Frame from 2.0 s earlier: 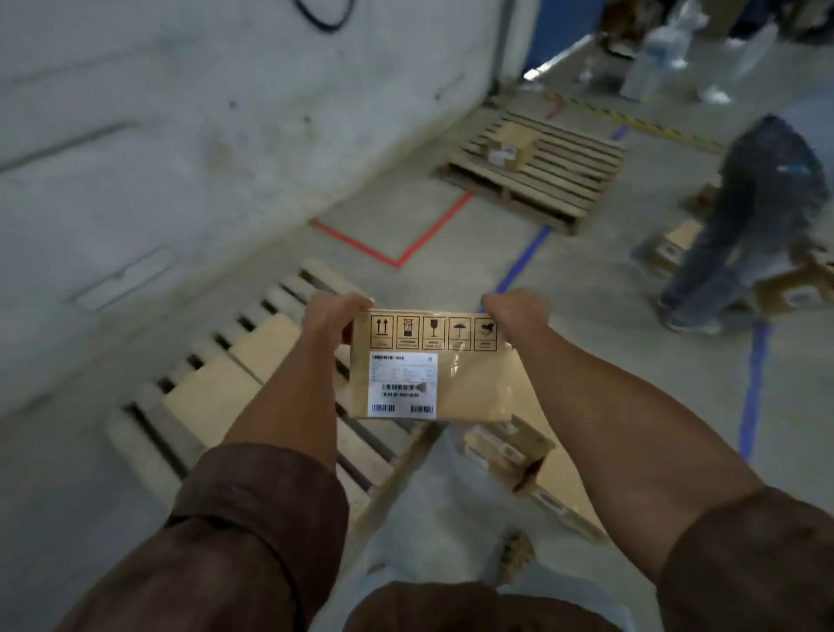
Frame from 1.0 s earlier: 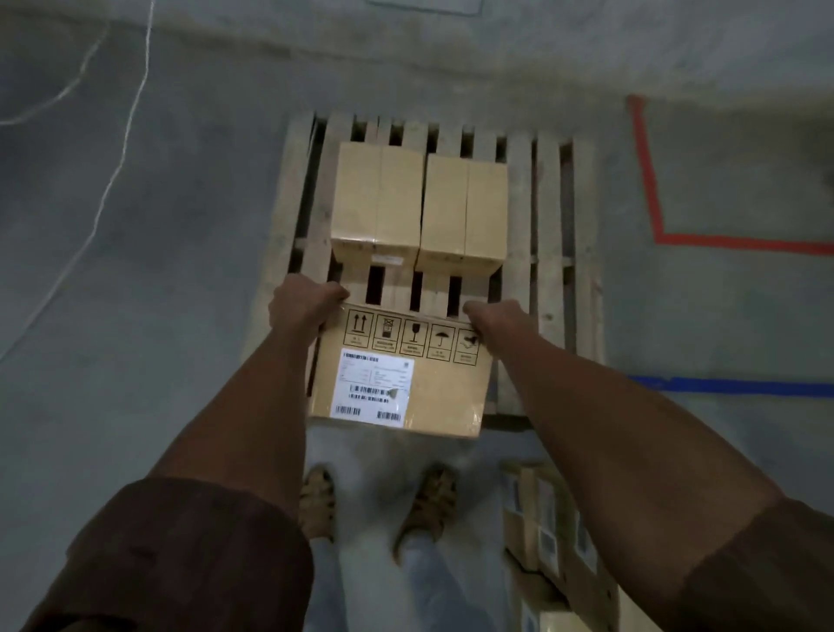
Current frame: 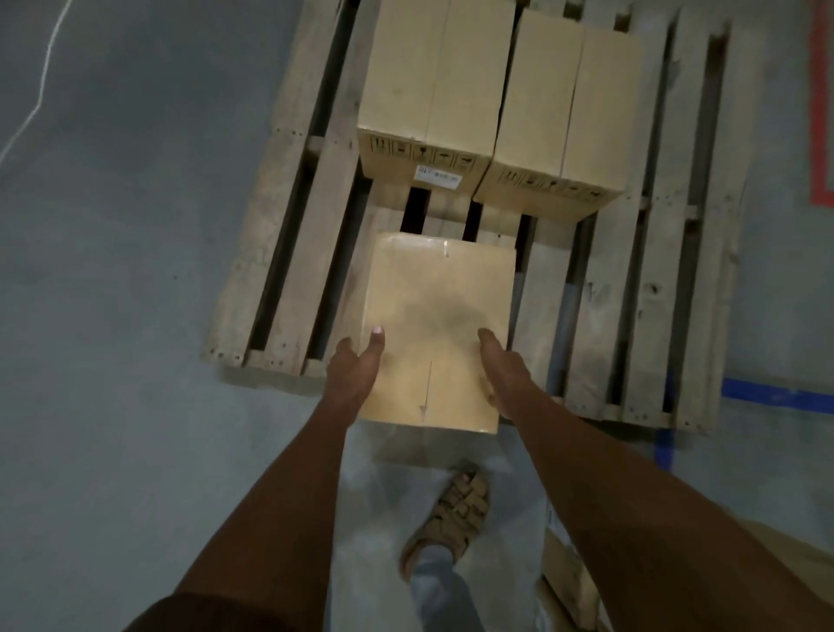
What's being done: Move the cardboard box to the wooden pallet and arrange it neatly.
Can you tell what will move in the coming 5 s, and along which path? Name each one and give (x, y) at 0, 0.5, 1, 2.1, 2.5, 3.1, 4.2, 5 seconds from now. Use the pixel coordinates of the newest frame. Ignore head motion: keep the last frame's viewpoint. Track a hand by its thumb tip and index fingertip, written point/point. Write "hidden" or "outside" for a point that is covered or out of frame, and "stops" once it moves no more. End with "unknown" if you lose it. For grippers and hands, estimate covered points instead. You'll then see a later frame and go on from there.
cardboard box with shipping labels: (435, 332) (458, 331) (512, 337) (437, 340) (428, 340) (345, 338) (442, 353) (445, 354)
left hand: (379, 322)/(355, 339) (389, 299)/(394, 331) (443, 337)/(446, 331) (383, 317)/(389, 343) (387, 319)/(371, 334) (272, 300)/(318, 313) (395, 312)/(376, 317) (399, 245)/(383, 276)
right hand: (479, 324)/(495, 357) (464, 317)/(522, 316) (538, 321)/(573, 308) (478, 356)/(505, 349) (481, 325)/(496, 352) (315, 300)/(335, 328) (498, 329)/(508, 344) (523, 286)/(521, 315)

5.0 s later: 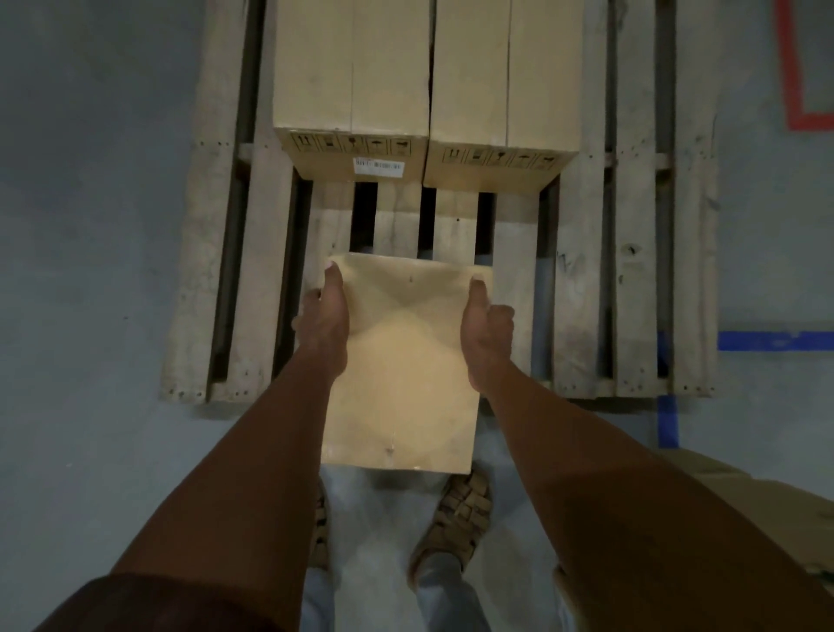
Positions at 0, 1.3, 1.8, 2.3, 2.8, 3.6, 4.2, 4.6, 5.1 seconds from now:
cardboard box with shipping labels: (405, 362) (378, 238) (379, 238) (406, 250) (356, 250) (358, 232) (353, 243) (357, 296) (353, 307)
left hand: (330, 254)/(329, 286) (277, 246)/(292, 274) (280, 250)/(286, 280) (332, 204)/(293, 186) (279, 218)/(304, 295) (271, 182)/(210, 144) (202, 154)/(262, 207) (237, 211)/(264, 248) (231, 247)/(263, 265)
right hand: (478, 276)/(485, 306) (485, 249)/(476, 275) (480, 242)/(493, 265) (460, 272)/(498, 308) (420, 186)/(396, 224) (421, 183)/(493, 206) (417, 258)/(461, 229) (431, 202)/(413, 255) (424, 238)/(416, 254)

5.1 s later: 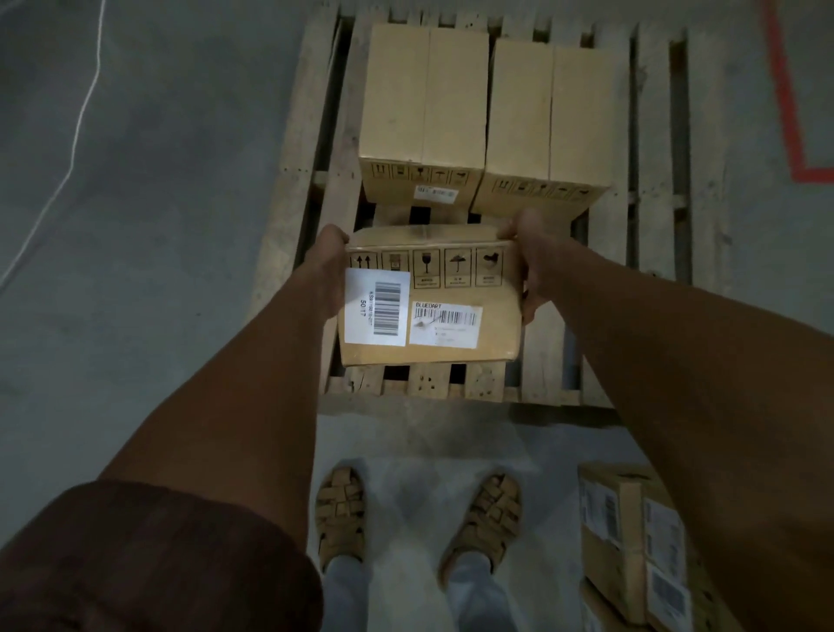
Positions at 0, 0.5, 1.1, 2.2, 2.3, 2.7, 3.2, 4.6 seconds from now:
cardboard box with shipping labels: (431, 295) (407, 279) (414, 249) (412, 248) stops
cardboard box with shipping labels: (811, 552) (811, 552) (811, 552) (811, 552) (811, 552) (811, 552) (811, 552) (737, 463)
left hand: (347, 239)/(367, 255) (337, 316)/(346, 309) (361, 292)/(360, 285) (364, 279)/(359, 278) (368, 271)/(350, 276) (455, 259)/(438, 260) (633, 479)/(610, 469) outside
right hand: (502, 236)/(490, 251) (486, 315)/(474, 308) (465, 315)/(468, 304) (441, 298)/(465, 299) (441, 286)/(470, 290) (484, 256)/(500, 258) (711, 530)/(685, 517) outside

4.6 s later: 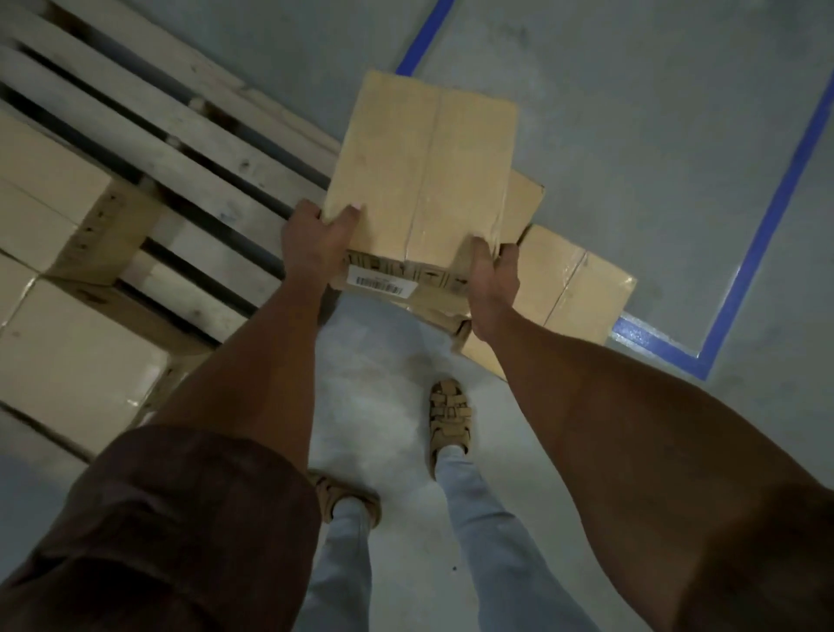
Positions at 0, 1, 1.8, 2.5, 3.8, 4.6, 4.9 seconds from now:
cardboard box with shipping labels: (424, 185) (116, 268) (119, 264) (92, 239) (145, 269) (162, 254) (160, 232)
left hand: (355, 201)/(328, 216) (113, 340)/(115, 348) (56, 293)/(76, 305) (39, 266)/(26, 272) (149, 322)/(160, 330) (137, 274)/(166, 291) (152, 241)/(176, 246)
right hand: (481, 238)/(487, 252) (212, 245)/(223, 233) (139, 195)/(160, 191) (122, 165)/(136, 172) (221, 255)/(221, 233) (177, 266)/(220, 246) (191, 227)/(214, 213)

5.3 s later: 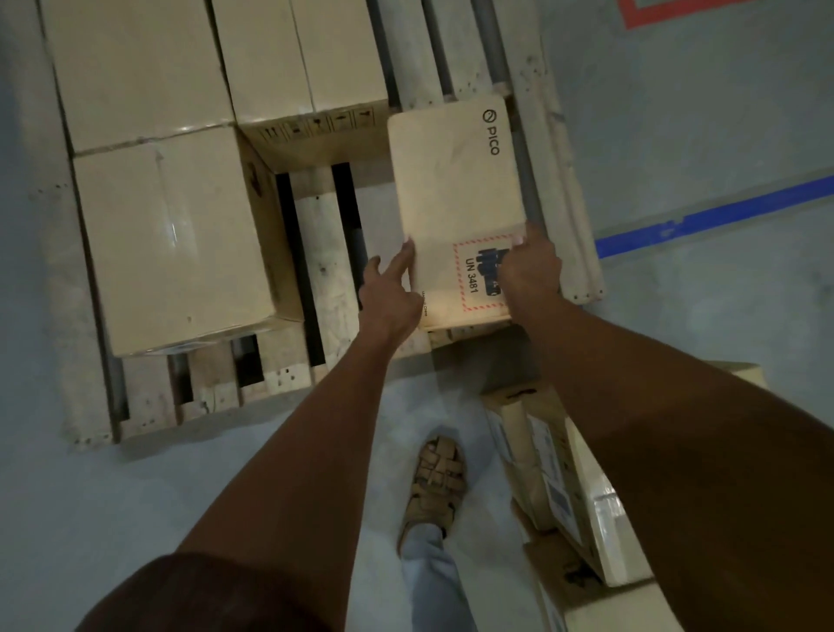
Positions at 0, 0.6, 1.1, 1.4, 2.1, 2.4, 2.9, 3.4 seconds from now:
cardboard box with shipping labels: (459, 214) (406, 223) (364, 244) (364, 244) (326, 244) (330, 242) (334, 239) (356, 222)
left hand: (407, 296)/(403, 239) (384, 268)/(393, 279) (354, 280)/(317, 271) (360, 289)/(320, 279) (418, 276)/(330, 254) (418, 280)/(336, 248) (414, 273)/(339, 244) (349, 242)/(323, 240)
right hand: (520, 244)/(510, 240) (471, 255)/(467, 247) (439, 292)/(460, 274) (415, 278)/(446, 283) (436, 244)/(417, 278) (445, 249)/(432, 274) (437, 261)/(423, 295) (451, 231)/(459, 267)

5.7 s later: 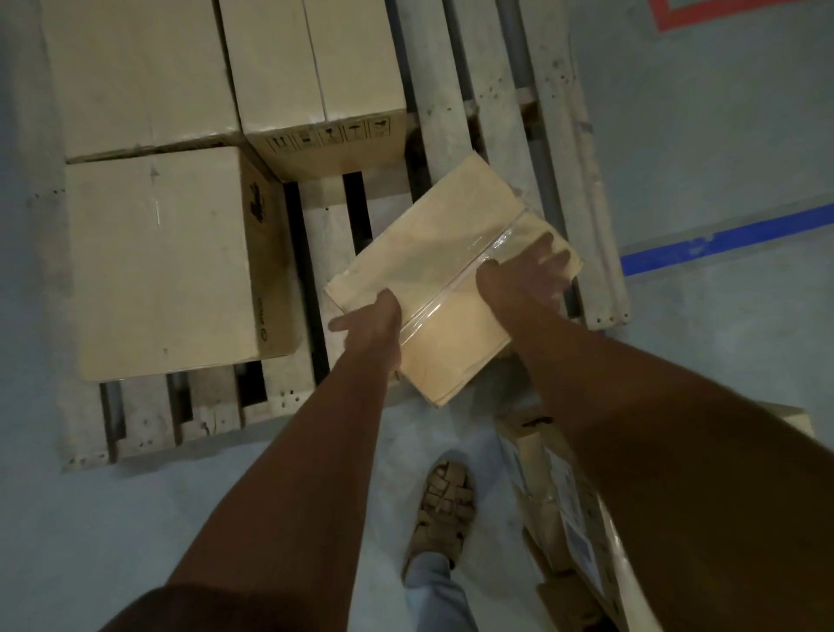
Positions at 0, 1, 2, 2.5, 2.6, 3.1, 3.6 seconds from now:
cardboard box with shipping labels: (450, 280) (426, 277) (443, 262) (424, 319) (419, 332) (395, 332) (361, 270)
left hand: (390, 293)/(344, 324) (352, 236)/(302, 255) (359, 255)/(355, 292) unknown
right hand: (488, 264)/(550, 244) (498, 254)/(553, 247) (504, 255)/(519, 298) unknown

